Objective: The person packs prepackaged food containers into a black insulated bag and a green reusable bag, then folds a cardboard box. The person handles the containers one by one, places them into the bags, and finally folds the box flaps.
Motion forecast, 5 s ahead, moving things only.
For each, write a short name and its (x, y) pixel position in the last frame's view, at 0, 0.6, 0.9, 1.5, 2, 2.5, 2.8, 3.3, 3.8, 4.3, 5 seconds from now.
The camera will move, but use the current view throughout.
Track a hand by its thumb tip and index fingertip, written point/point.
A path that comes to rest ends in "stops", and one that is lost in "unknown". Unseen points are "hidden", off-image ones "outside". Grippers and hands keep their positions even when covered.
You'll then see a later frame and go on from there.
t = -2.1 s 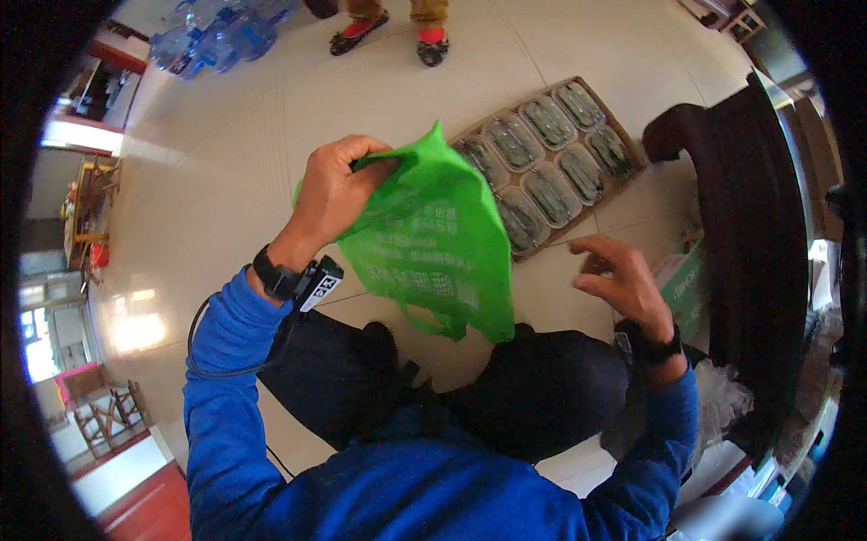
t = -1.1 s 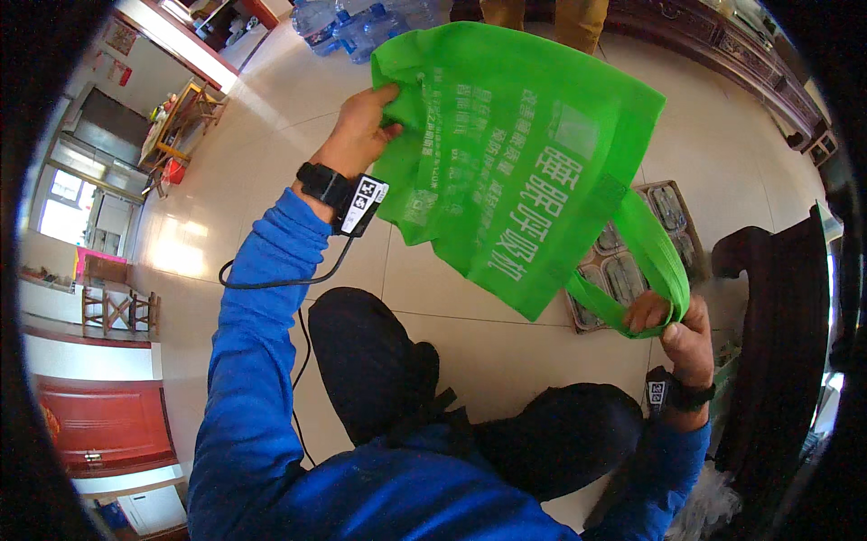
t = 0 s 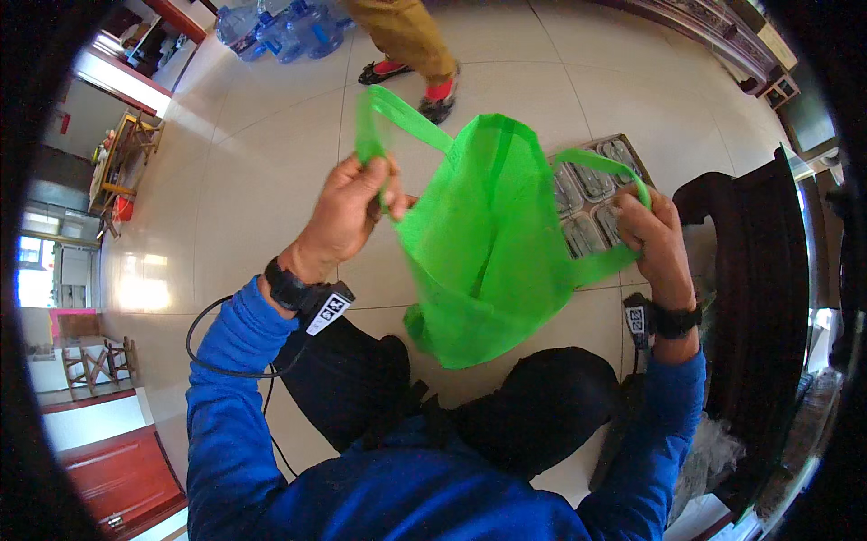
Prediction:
green reusable bag: (485, 243) (467, 296) (474, 223) (479, 291) (474, 260) (456, 241) (440, 251) (434, 257) (429, 262) (424, 270) (413, 270)
left hand: (384, 161)/(402, 171) (522, 219)/(521, 229) (555, 348)/(555, 361) (421, 239)/(458, 259) (399, 234)/(394, 233) (346, 223)/(348, 227) (313, 227)/(319, 240) (321, 241)/(325, 250) (315, 243)/(319, 250) (340, 264)/(342, 264) (359, 326)/(356, 300)
right hand: (617, 208)/(608, 203) (508, 286)/(502, 270) (504, 259)/(506, 249) (458, 259)/(463, 244) (503, 270)/(500, 259) (568, 269)/(574, 263) (554, 277)/(565, 267) (554, 277)/(568, 266) (558, 267)/(569, 263) (549, 262)/(557, 263) (551, 263)/(548, 263)

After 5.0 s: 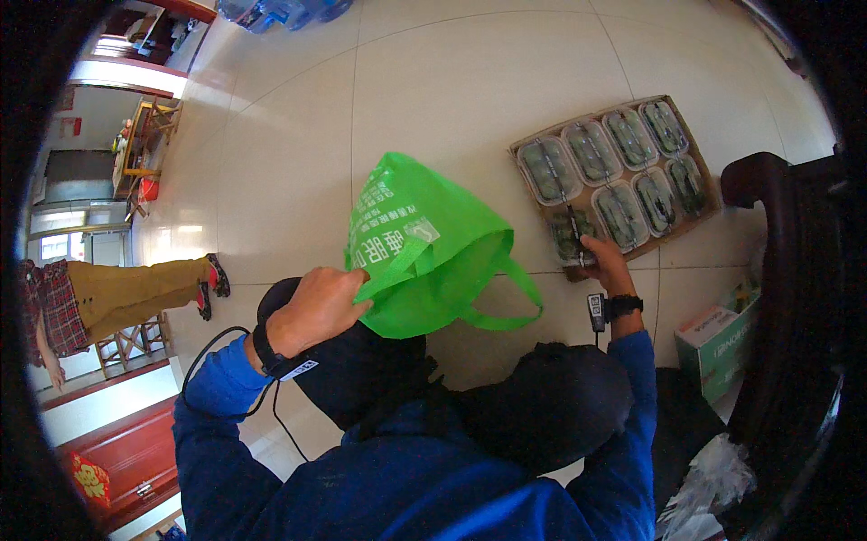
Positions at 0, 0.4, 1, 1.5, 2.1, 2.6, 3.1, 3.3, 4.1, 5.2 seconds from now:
green reusable bag: (423, 246) (417, 239) (441, 245) (489, 258) (470, 223) (486, 237) (492, 240) (485, 235) (477, 234) (455, 207)
clear plastic food container: (574, 234) (571, 248) (523, 264) (497, 248) (469, 258) (459, 246) stops
clear plastic food container: (620, 216) (620, 216) (620, 216) (620, 216) (620, 216) (620, 216) (617, 212) (603, 224) (632, 218) (464, 216)
left hand: (363, 307)/(360, 279) (358, 291)/(353, 268) (372, 250)/(363, 252) (419, 265)/(411, 269) (408, 262)/(403, 268) (405, 250)/(404, 246) (405, 245)/(402, 243) (393, 231)/(390, 235) (392, 224)/(390, 226) (396, 218)/(389, 224)
right hand: (584, 237)/(581, 235) (593, 254)/(581, 241) (548, 268)/(536, 229) (484, 247)/(502, 235) (486, 265)/(477, 241) (617, 194)/(612, 180) (623, 232)/(642, 211) (612, 236)/(633, 211) (637, 225)/(642, 210) (469, 200)/(463, 186)

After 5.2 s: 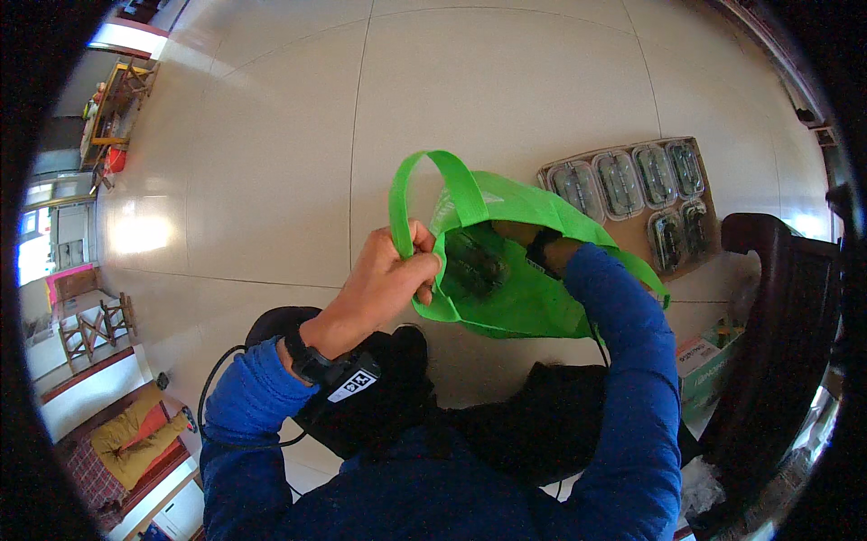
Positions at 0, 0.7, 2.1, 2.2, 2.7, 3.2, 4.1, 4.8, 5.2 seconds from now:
green reusable bag: (508, 257) (514, 261) (501, 267) (489, 269) (487, 263) (491, 236) (465, 253) stops
clear plastic food container: (477, 233) (470, 226) hidden hidden hidden (467, 200) stops
left hand: (435, 260)/(426, 265) (434, 254)/(426, 259) (469, 257)/(467, 239) (475, 250)/(472, 230) (390, 219)/(375, 154) (430, 246)/(383, 193) (450, 279)/(428, 241) (461, 296)/(440, 243) (453, 298)/(435, 255)
right hand: (485, 217)/(479, 199) (487, 241)/(483, 224) (574, 240)/(580, 231) (605, 227)/(618, 210) (590, 230)/(594, 225) (536, 183)/(540, 178) (476, 224)/(478, 219) (594, 232)/(592, 233) (543, 278)/(534, 268)

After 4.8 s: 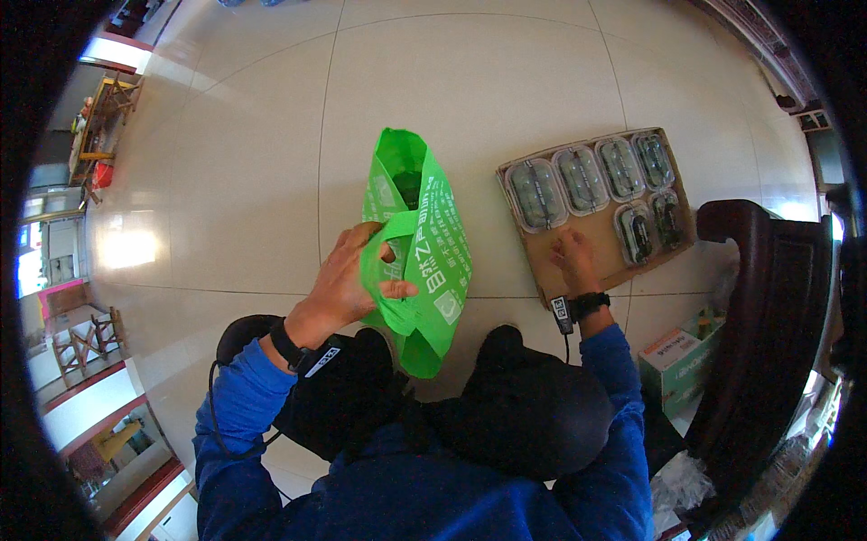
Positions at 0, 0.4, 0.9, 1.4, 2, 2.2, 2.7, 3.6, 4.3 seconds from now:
clear plastic food container: (535, 195) (535, 195) (535, 195) (535, 195) (535, 195) (535, 195) (535, 195) (538, 196) (603, 175)
left hand: (416, 293)/(397, 244) (410, 296)/(393, 256) (408, 294)/(394, 264) (418, 301)/(393, 266) (401, 284)/(379, 281) (377, 273)/(356, 281) (349, 277)/(330, 289) (349, 281)/(329, 296) (361, 268)/(338, 278)
right hand: (560, 228)/(558, 229) (497, 273)/(489, 264) (443, 329)/(413, 296) (488, 300)/(483, 275) (482, 291)/(515, 295) (480, 279)/(511, 280) (502, 238)/(511, 231) (561, 208)/(556, 217) (628, 200)/(618, 191)

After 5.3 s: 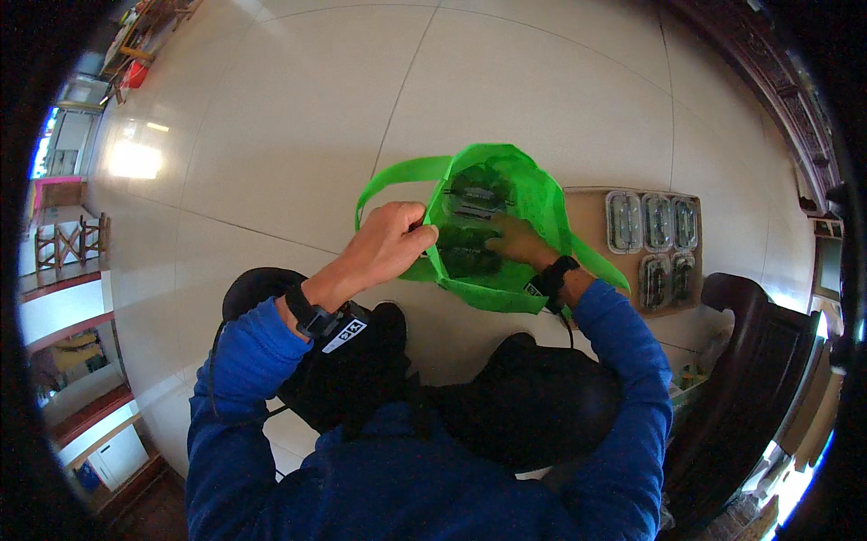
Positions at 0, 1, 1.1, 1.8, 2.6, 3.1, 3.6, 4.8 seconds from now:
clear plastic food container: (623, 220) (623, 220) (622, 219) (621, 220) (494, 193) (471, 200) (477, 196) (477, 196)
clear plastic food container: (654, 281) (654, 281) (654, 281) (654, 281) (654, 281) (654, 281) (654, 281) (599, 284)
left hand: (431, 232)/(409, 241) (420, 243)/(409, 248) (422, 243)/(412, 248) (424, 243)/(414, 247) (436, 242)/(413, 244) (432, 241)/(422, 241) (435, 237)/(432, 238) (451, 239)/(428, 242)
right hand: (484, 246)/(487, 223) (639, 231)/(641, 232) (632, 237)/(635, 239) (635, 233)/(631, 232) (508, 198)/(520, 173) (492, 199)/(492, 187) (668, 276)/(671, 269) (605, 293)/(620, 286)

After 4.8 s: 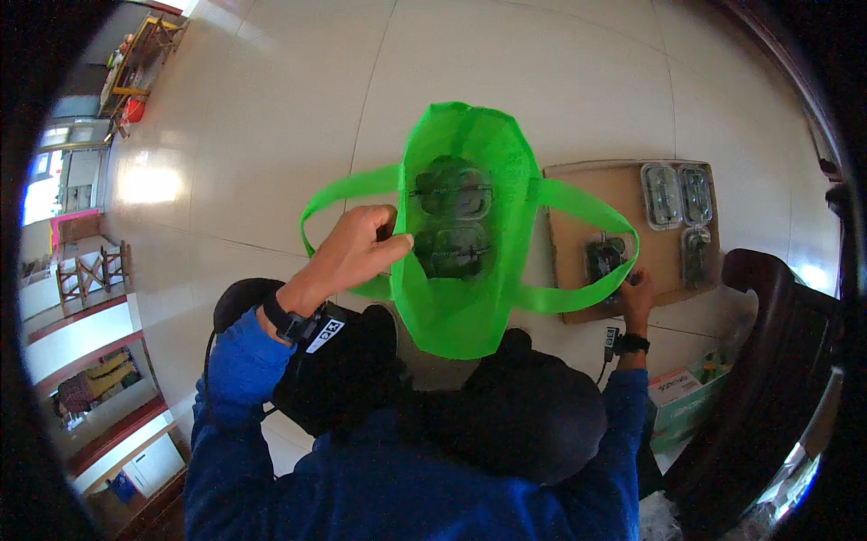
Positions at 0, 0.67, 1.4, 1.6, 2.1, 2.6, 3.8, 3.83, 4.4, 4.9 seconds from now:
clear plastic food container: (607, 268) (720, 211) (447, 251) (454, 253) stops
clear plastic food container: (660, 195) (660, 195) (660, 195) (660, 195) (654, 192) (612, 216) (526, 163) (506, 178) (451, 197) (470, 192)
left hand: (406, 241)/(385, 246) (399, 241)/(385, 246) (394, 230)/(391, 238) (389, 231)/(386, 236) (386, 235)/(388, 242) (397, 236)/(395, 238) (405, 235)/(392, 242) (404, 234)/(392, 241) (397, 232)/(391, 235) (381, 230)/(386, 232)
right hand: (612, 278)/(629, 269) (723, 241)/(739, 211) (450, 244)/(445, 220) (504, 223)/(495, 201) (661, 204)/(678, 194) (617, 234)/(638, 217) (562, 159)/(554, 104) (530, 171)/(521, 120) (453, 184)/(435, 161) (691, 224)/(695, 216)

